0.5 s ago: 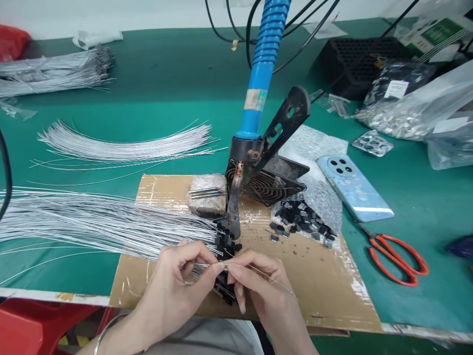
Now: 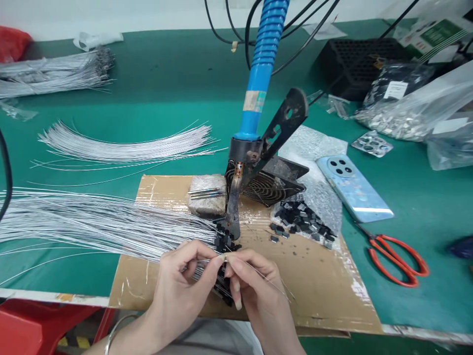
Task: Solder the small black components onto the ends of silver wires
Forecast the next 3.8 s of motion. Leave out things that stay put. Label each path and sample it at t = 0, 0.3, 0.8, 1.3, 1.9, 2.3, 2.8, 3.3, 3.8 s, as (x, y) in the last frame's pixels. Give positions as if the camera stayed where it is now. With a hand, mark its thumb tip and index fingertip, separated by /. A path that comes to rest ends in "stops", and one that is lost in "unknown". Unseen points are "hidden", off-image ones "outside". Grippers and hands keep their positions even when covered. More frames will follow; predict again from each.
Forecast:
thin solder wire: (262, 275) (261, 274) (262, 275) (261, 273) (265, 272) (266, 272) (267, 272) (264, 275) (319, 286)
small black component: (225, 258) (226, 256) (224, 253) (225, 254) (226, 257) (227, 256) (226, 255) (225, 251) (275, 236)
left hand: (215, 255)/(220, 274) (216, 254)/(219, 272) (213, 251)/(216, 269) (214, 252)/(218, 269) (214, 255)/(218, 273) (214, 255)/(220, 272) (214, 255)/(219, 270) (216, 251)/(219, 265) (214, 250)/(217, 256)
right hand: (231, 257)/(225, 267) (233, 256)/(225, 263) (229, 258)/(221, 258) (230, 259)/(224, 264) (231, 260)/(227, 269) (234, 258)/(228, 267) (233, 257)/(228, 265) (244, 253)/(228, 255) (275, 238)/(276, 241)

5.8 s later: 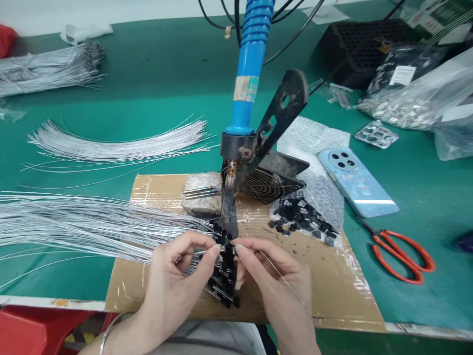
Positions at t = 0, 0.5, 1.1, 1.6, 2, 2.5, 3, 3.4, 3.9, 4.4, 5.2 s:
thin solder wire: (279, 274) (274, 272) (274, 273) (272, 273) (272, 273) (271, 273) (263, 263) (261, 264) (267, 283) (269, 280) (270, 277)
pair of silver wires: (198, 252) (199, 254) (200, 255) (200, 254) (200, 254) (200, 252) (201, 246) (201, 244) (201, 240) (200, 232) (199, 231)
small black component: (232, 243) (226, 249) (226, 250) (225, 250) (225, 250) (225, 248) (223, 240) (223, 238) (224, 234) (223, 226) (222, 225)
left hand: (214, 246)/(217, 258) (218, 248)/(223, 257) (220, 248)/(226, 260) (221, 251)/(225, 264) (220, 249)/(225, 261) (222, 248)/(225, 260) (219, 241)/(220, 250) (219, 238)/(220, 247) (218, 236)/(219, 244) (218, 230)/(219, 237) (217, 228)/(217, 235)
right hand: (236, 244)/(233, 246) (232, 244)/(229, 245) (232, 246)/(229, 247) (230, 246)/(227, 248) (231, 246)/(228, 249) (230, 248)/(226, 247) (266, 249)/(258, 226) (262, 248)/(261, 272) (243, 251)/(248, 271) (240, 244)/(246, 262) (241, 241)/(248, 261)

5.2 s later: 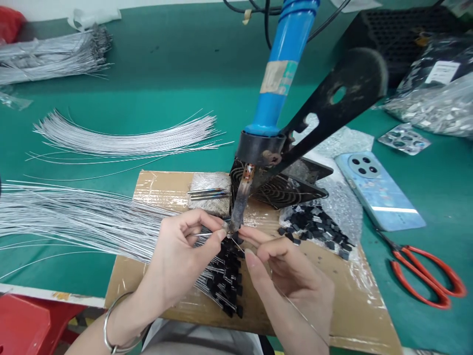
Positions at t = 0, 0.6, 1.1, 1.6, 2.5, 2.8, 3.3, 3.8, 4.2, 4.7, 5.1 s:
right hand: (249, 249)/(256, 272) (246, 251)/(253, 271) (247, 251)/(254, 269) (244, 252)/(251, 269) (243, 254)/(249, 268) (243, 251)/(247, 267) (242, 252)/(246, 266) (242, 252)/(246, 268) (243, 252)/(247, 267) stops

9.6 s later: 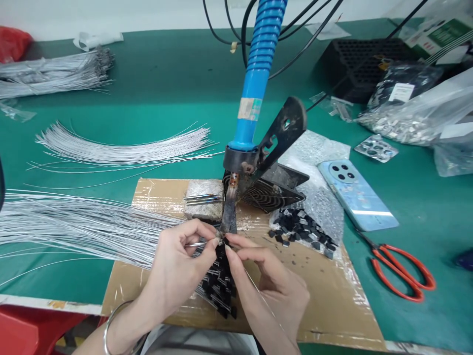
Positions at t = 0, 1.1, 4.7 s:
thin solder wire: (261, 298) (346, 303) hidden
pair of silver wires: (197, 244) (192, 254) hidden
small black component: (221, 240) (216, 252) hidden
left hand: (217, 241)/(216, 250) (212, 250)/(207, 259) unknown
right hand: (229, 254)/(231, 264) (335, 257)/(296, 244) unknown

